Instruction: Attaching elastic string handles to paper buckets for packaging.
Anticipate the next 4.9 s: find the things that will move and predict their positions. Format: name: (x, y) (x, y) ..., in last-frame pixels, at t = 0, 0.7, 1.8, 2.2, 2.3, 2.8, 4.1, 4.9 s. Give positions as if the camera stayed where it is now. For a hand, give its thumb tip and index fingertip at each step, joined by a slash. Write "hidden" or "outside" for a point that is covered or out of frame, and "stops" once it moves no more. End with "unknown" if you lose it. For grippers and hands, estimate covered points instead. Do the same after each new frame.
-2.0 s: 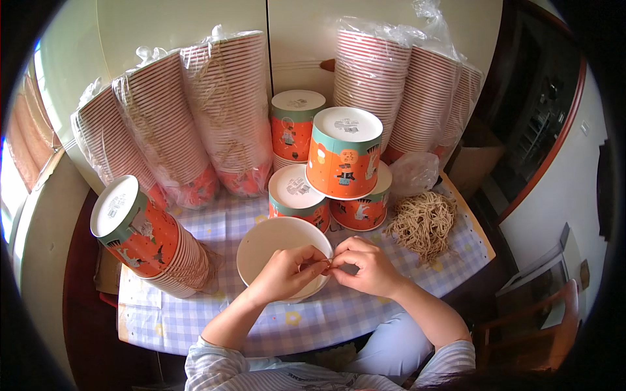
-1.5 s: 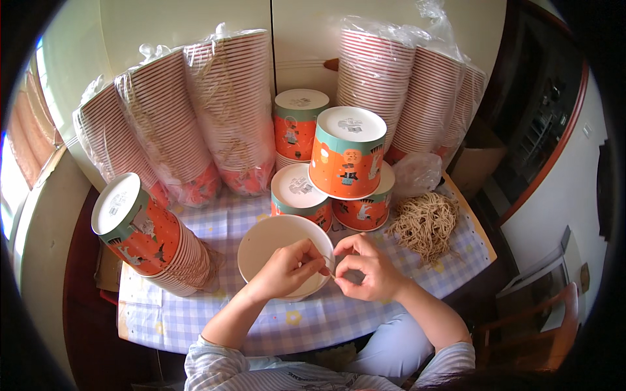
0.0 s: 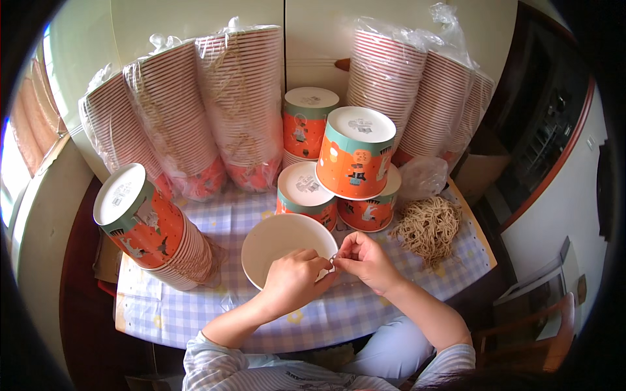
left hand: (331, 275)/(324, 270) (320, 265)/(321, 262) (327, 269)/(327, 252) (323, 273)/(326, 250) (324, 273)/(326, 251) (323, 274)/(329, 250) (325, 274)/(331, 258) (328, 278)/(328, 268)
right hand: (334, 259)/(342, 250) (335, 263)/(343, 253) (335, 264)/(342, 255) (334, 266)/(339, 255) (335, 266)/(338, 257) (334, 276)/(336, 269) (338, 272)/(337, 266) (338, 265)/(337, 262)

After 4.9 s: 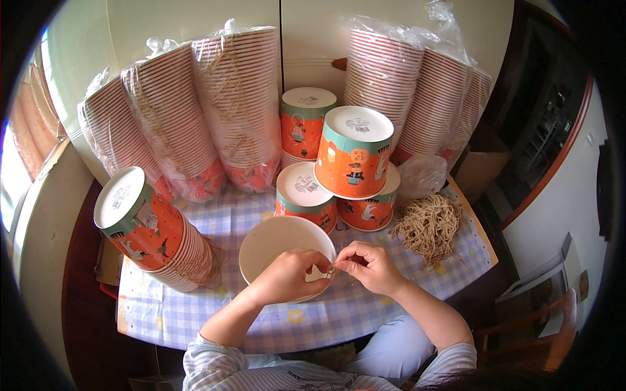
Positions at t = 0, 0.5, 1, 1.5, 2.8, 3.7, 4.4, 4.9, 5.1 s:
orange paper bucket with white interior: (286, 255) (286, 255) (286, 255) (286, 255) (286, 251) (252, 238) stops
tan elastic string: (332, 270) (331, 268) (332, 268) (331, 263) (329, 267) (290, 289) (288, 293) stops
left hand: (328, 278)/(328, 267) (322, 271)/(323, 267) (324, 271)/(321, 268) (325, 267)/(325, 263) (322, 289)/(327, 251) (270, 298)/(268, 296) (295, 301)/(293, 302) (289, 298)/(291, 298) (283, 291)/(285, 290)
right hand: (338, 265)/(337, 262) (336, 267)/(335, 265) (337, 266)/(333, 267) (335, 266)/(332, 268) (334, 271)/(332, 274) (306, 314)/(310, 313) (300, 319)/(307, 312) (300, 319)/(306, 314) (302, 325)/(308, 320)

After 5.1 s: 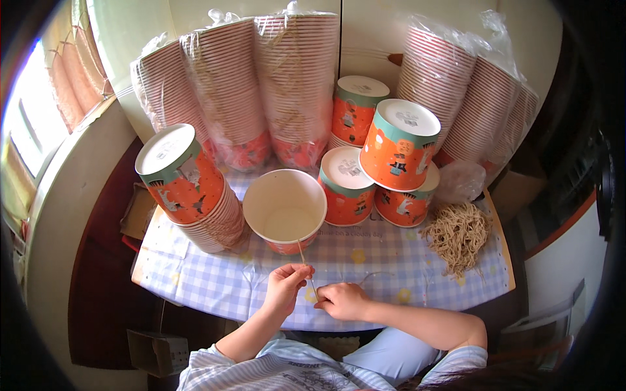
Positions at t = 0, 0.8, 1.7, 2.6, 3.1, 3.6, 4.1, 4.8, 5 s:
tan elastic string: (309, 274) (308, 283) (305, 288) (349, 289) (350, 298) (318, 303) (328, 283) (364, 300) (358, 307)
left hand: (306, 268)/(308, 268) (297, 245)/(299, 244) (267, 248)/(265, 235) (343, 294)/(345, 285) (335, 301)/(335, 296) (251, 236)/(256, 228) (256, 224)/(255, 215) (289, 273)/(289, 270) (295, 275)/(296, 271)
right hand: (316, 306)/(323, 302) (321, 327)/(328, 321) (318, 342)/(320, 338) (386, 274)/(355, 288) (371, 303)/(342, 298) (313, 296)/(290, 295) (320, 276)/(307, 256) (343, 269)/(342, 248) (315, 290)/(318, 264)

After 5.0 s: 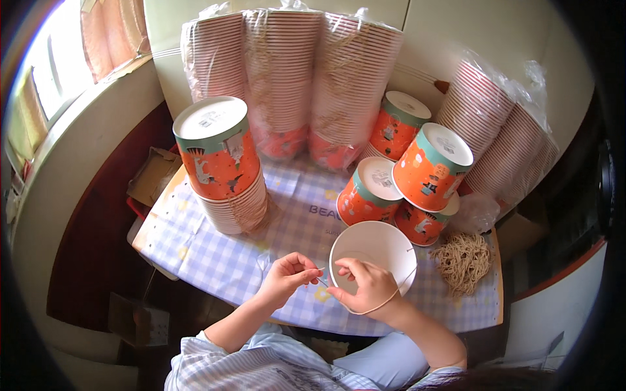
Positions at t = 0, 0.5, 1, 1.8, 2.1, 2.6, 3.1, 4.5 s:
tan elastic string: (370, 311) (386, 304) (389, 305) (388, 304) (388, 303) (387, 297) (389, 291) (376, 255)
left hand: (314, 271)/(314, 267) (337, 279)/(339, 271) (346, 283)/(347, 276) (345, 283)/(343, 277) (344, 284)/(341, 276) (341, 287)/(338, 277) (345, 308)/(342, 290) (355, 257)/(351, 258)
right hand: (333, 288)/(342, 264) (358, 284)/(364, 264) (357, 287)/(365, 264) (352, 288)/(360, 268) (351, 288)/(354, 271) (350, 286)/(347, 280) (364, 266)/(366, 265) (379, 267)/(378, 266)

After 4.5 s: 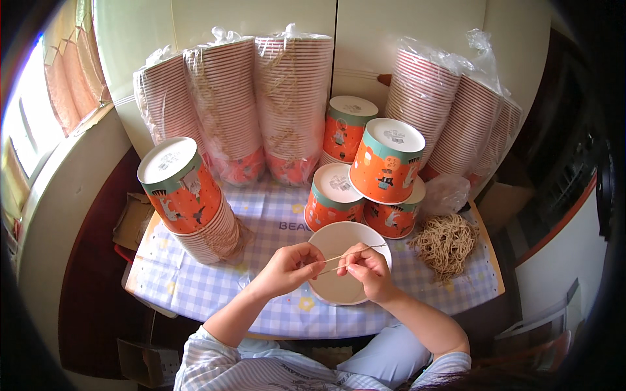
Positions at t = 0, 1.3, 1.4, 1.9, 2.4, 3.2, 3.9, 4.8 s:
tan elastic string: (342, 257) (320, 265) (318, 268) (313, 266) (316, 264) (319, 266) stops
left hand: (323, 263)/(321, 264) (312, 265)/(309, 265) (311, 266)/(308, 265) (304, 267)/(307, 260) (309, 264)/(308, 263) (312, 265)/(309, 266) (313, 267)/(310, 267) (312, 272)/(309, 268)
right hand: (347, 268)/(346, 267) (319, 274)/(321, 263) (319, 274)/(320, 267) (319, 268)/(321, 264) (319, 266)/(321, 263) (323, 271)/(324, 264) (315, 272)/(321, 259) (320, 270)/(323, 266)

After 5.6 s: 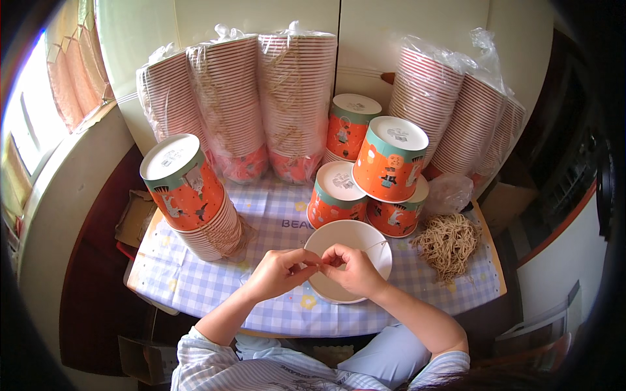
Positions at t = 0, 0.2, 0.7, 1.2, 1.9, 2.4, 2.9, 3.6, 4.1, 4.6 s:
left hand: (314, 269)/(317, 262) (315, 267)/(315, 260) (310, 264)/(307, 257) (313, 273)/(308, 268) (316, 272)/(313, 268) (312, 266)/(309, 263) (299, 256)/(296, 252) (318, 273)/(316, 265) (318, 273)/(316, 269) (318, 268)/(316, 263)

